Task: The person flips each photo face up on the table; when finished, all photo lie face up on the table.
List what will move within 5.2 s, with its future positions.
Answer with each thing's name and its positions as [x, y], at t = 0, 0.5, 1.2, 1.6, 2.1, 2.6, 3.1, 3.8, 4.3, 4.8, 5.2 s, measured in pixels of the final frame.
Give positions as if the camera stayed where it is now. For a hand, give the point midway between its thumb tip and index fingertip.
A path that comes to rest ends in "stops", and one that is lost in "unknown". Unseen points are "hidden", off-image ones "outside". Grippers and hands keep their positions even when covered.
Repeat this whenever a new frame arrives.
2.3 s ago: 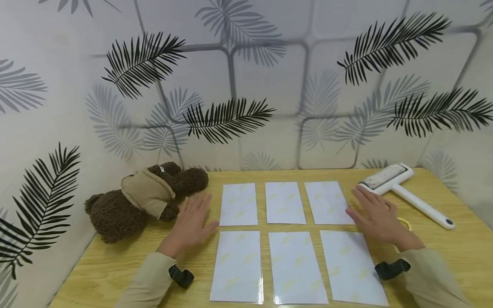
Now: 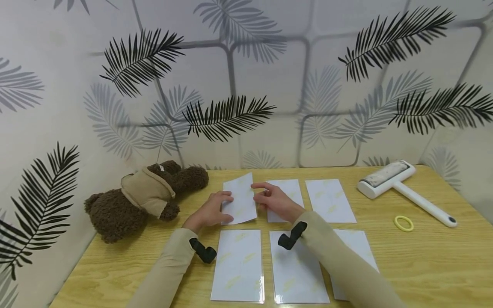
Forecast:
potted plant photo: [240, 200] [240, 199] [238, 188] [236, 189] [235, 193] [236, 203] [244, 197] [243, 203] stops
left hand: [236, 204] [235, 203] [222, 178] [225, 175] [230, 176] [238, 183] [245, 193] [240, 204] [238, 203] [243, 199] [258, 203]
right hand: [253, 190] [249, 190] [249, 183] [245, 186] [237, 184] [241, 176] [249, 176] [256, 193] [255, 196] [272, 192] [292, 194]

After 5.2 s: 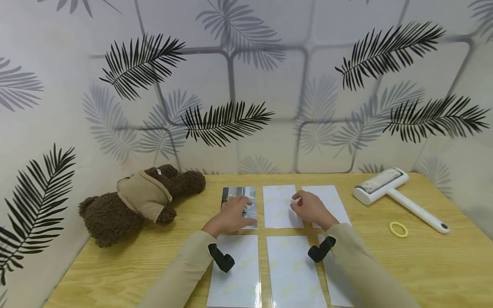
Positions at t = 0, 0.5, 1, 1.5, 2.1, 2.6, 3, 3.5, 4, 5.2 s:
pink flowers photo: [282, 206] [282, 206] [284, 205] [284, 202] [286, 193] [281, 189] [283, 192] [284, 203] [284, 198] [283, 206]
left hand: [256, 208] [271, 208] [272, 211] [273, 211] [270, 194] [265, 185] [273, 185] [284, 186] [285, 198] [274, 213]
right hand: [289, 199] [296, 198] [298, 192] [293, 191] [297, 186] [294, 186] [284, 189] [283, 182] [287, 179] [288, 200]

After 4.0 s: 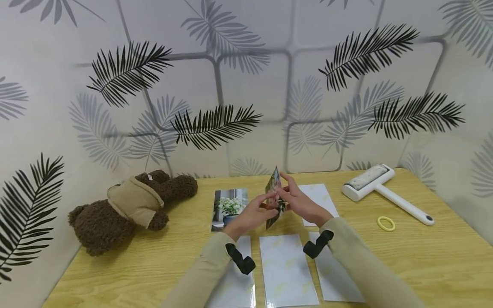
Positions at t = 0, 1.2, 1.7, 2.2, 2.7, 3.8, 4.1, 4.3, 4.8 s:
left hand: [276, 197] [266, 213] [265, 213] [270, 206] [294, 207] [302, 210] [301, 209] [302, 209] [297, 187]
right hand: [277, 179] [280, 199] [280, 203] [295, 199] [315, 198] [324, 194] [322, 192] [322, 192] [326, 187]

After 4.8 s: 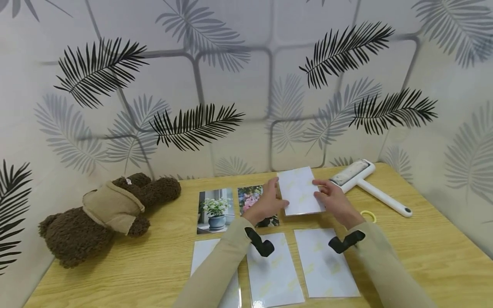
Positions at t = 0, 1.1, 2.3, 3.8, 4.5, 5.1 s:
autumn leaves photo: [300, 191] [296, 195] [303, 195] [299, 202] stops
left hand: [281, 185] [289, 182] [301, 204] [292, 206] [276, 212] [239, 239]
right hand: [310, 184] [296, 193] [311, 180] [306, 196] [293, 203] [256, 231]

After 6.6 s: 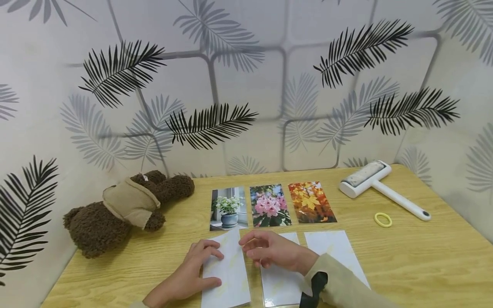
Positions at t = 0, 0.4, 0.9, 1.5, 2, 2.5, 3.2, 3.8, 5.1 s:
red flowers photo: [226, 270] [226, 271] [226, 257] [222, 262] [219, 265] [223, 265] [230, 272] [229, 275] [227, 270]
left hand: [228, 261] [228, 259] [217, 233] [213, 226] [217, 229] [225, 235] [235, 255] [230, 266] [239, 253]
right hand: [244, 240] [237, 249] [240, 237] [237, 241] [232, 247] [234, 239] [241, 236] [245, 247] [286, 240]

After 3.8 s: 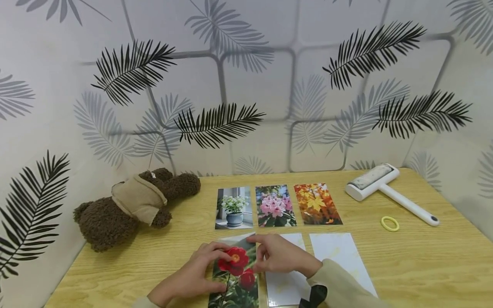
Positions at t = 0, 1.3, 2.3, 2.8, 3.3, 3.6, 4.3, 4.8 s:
white-backed photo: [287, 273] [287, 273] [287, 273] [287, 273] [289, 265] [290, 264] [286, 250] [282, 249]
left hand: [235, 264] [244, 252] [274, 270] [273, 270] [273, 269] [273, 265] [261, 231] [264, 224]
right hand: [249, 246] [291, 241] [301, 240] [305, 237] [296, 239] [293, 244] [295, 233] [289, 234]

